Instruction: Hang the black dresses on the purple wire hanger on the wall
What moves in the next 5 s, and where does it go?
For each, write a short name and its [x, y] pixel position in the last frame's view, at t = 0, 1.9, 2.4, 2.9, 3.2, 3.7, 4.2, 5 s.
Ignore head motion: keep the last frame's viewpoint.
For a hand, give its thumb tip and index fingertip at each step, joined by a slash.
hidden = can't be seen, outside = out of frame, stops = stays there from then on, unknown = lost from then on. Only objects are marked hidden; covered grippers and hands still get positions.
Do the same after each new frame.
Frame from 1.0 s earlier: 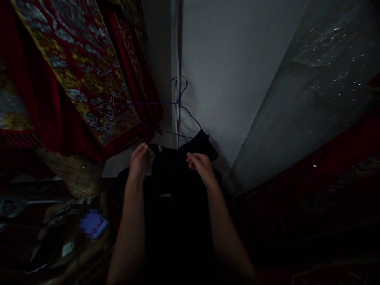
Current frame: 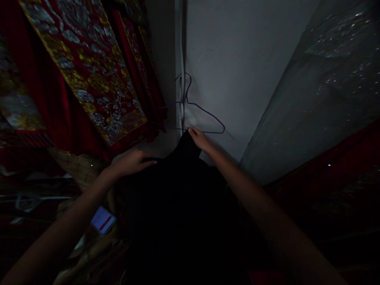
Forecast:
black dress: [178, 210] [187, 187] [188, 185] [187, 192] [149, 187] [166, 174] [182, 182] [186, 193]
purple wire hanger: [186, 116] [183, 108] [184, 106] [168, 121] [144, 126] [155, 107] [181, 99] [181, 99]
left hand: [156, 164]/[155, 165] [163, 108]/[169, 107] [151, 110]/[151, 107] [179, 109]/[186, 113] [151, 131]/[156, 140] [146, 98]/[145, 92] [178, 159]/[177, 158] [184, 174]/[175, 159]

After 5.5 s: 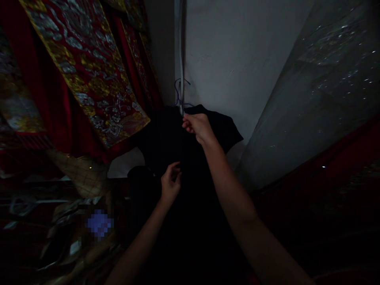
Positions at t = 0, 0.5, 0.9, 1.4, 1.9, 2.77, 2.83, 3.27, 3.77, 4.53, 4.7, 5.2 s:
black dress: [185, 190] [184, 190] [177, 188] [176, 188] [177, 190] [180, 193] [179, 193] [179, 196] [183, 218] [180, 217] [178, 205] [176, 207]
purple wire hanger: [180, 104] [180, 104] [180, 104] [180, 104] [180, 104] [180, 104] [180, 104] [180, 104] [180, 104] [180, 104] [180, 104] [183, 119]
left hand: [180, 174]/[179, 165] [182, 122]/[186, 118] [170, 109]/[169, 110] [173, 113]/[174, 116] [136, 129]/[136, 133] unknown
right hand: [181, 113]/[183, 122] [184, 114]/[186, 125] [181, 132]/[182, 141] [179, 126]/[182, 133] [181, 159]/[184, 166] [189, 163]/[194, 169] [188, 163]/[192, 170] [185, 163]/[189, 170] [183, 153]/[178, 161] [198, 147]/[200, 146] [197, 128]/[194, 122] [194, 136]/[198, 139]

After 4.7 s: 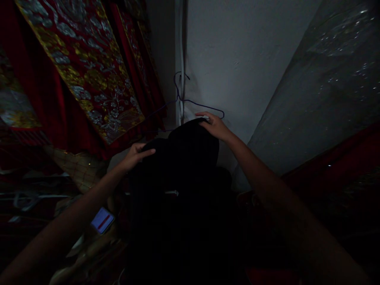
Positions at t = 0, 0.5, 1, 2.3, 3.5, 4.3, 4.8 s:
black dress: [178, 202] [176, 204] [184, 192] [183, 186] [187, 184] [180, 187] [180, 191]
purple wire hanger: [180, 112] [184, 114] [182, 109] [177, 103] [203, 106] [186, 109] [186, 109]
left hand: [156, 152]/[152, 155] [139, 135]/[142, 137] [155, 121]/[160, 119] [156, 110]/[155, 113] [162, 126]/[173, 131] [173, 159]/[176, 160] [166, 163]/[160, 161]
right hand: [198, 124]/[195, 117] [195, 132]/[200, 135] [219, 118]/[220, 102] [235, 101]/[210, 108] [216, 135]/[223, 113] [188, 158]/[187, 164] [185, 168]/[186, 174]

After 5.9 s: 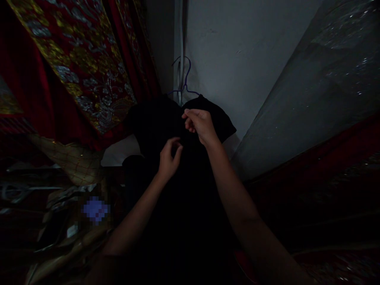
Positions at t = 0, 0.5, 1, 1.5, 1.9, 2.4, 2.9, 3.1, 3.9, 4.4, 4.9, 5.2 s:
black dress: [181, 186] [179, 183] [172, 185] [176, 205] [176, 213] [177, 205] [175, 197] [180, 193] [182, 196] [185, 185] [184, 177] [182, 171]
purple wire hanger: [185, 97] [185, 97] [185, 97] [185, 97] [185, 97] [185, 97] [197, 101] [197, 104] [192, 105] [183, 98] [183, 96] [180, 87]
left hand: [181, 146]/[180, 138] [185, 108]/[185, 109] [127, 99]/[128, 103] unknown
right hand: [182, 104]/[183, 117] [192, 105]/[191, 116] [184, 147]/[184, 154] [183, 158]/[184, 166] [172, 160]/[167, 165] [194, 123]/[190, 118] [204, 120]/[211, 128] [203, 122]/[210, 131] [199, 131]/[197, 127] [223, 103]/[221, 106] [231, 100]/[218, 108] [221, 103]/[218, 109]

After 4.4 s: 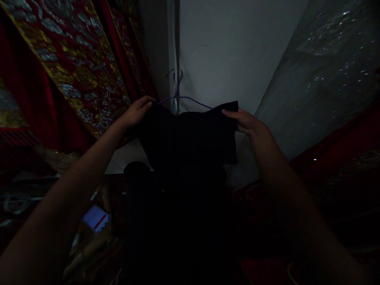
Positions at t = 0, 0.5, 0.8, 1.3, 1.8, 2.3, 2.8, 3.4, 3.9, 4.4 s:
black dress: [184, 190] [183, 182] [180, 177] [163, 204] [160, 195] [169, 178] [177, 181] [179, 189] stops
purple wire hanger: [178, 106] [176, 105] [173, 97] [163, 139] [144, 131] [167, 101] [177, 103] [175, 108] stops
left hand: [153, 103]/[157, 103] [151, 104]/[151, 109] [150, 98]/[152, 94] [174, 133]/[177, 139] [142, 120]/[140, 123] [166, 150]/[168, 138] [172, 157]/[169, 163] [173, 171]/[162, 160] [173, 175]/[171, 165] [178, 177]/[180, 178]
right hand: [216, 109]/[215, 112] [224, 106]/[213, 114] [214, 109]/[212, 116] [171, 189]/[170, 185] [193, 132]/[192, 139] [215, 94]/[211, 102] [231, 106]/[225, 113] [178, 176]/[177, 177] [177, 175]/[176, 182] [177, 156]/[178, 164]

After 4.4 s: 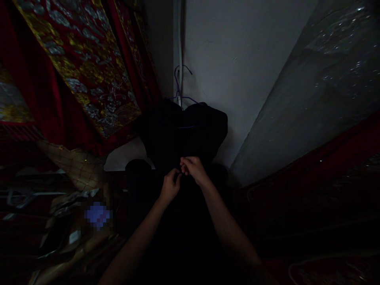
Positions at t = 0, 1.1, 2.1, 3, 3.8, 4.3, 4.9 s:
black dress: [181, 188] [173, 185] [175, 206] [177, 195] [182, 195] [183, 185] [182, 180]
purple wire hanger: [181, 106] [181, 106] [181, 106] [187, 110] [185, 111] [177, 104] [174, 100]
right hand: [180, 154]/[182, 162] [184, 139]/[184, 147] [180, 151]/[181, 154] [204, 123]/[208, 129] [212, 123]/[209, 122] unknown

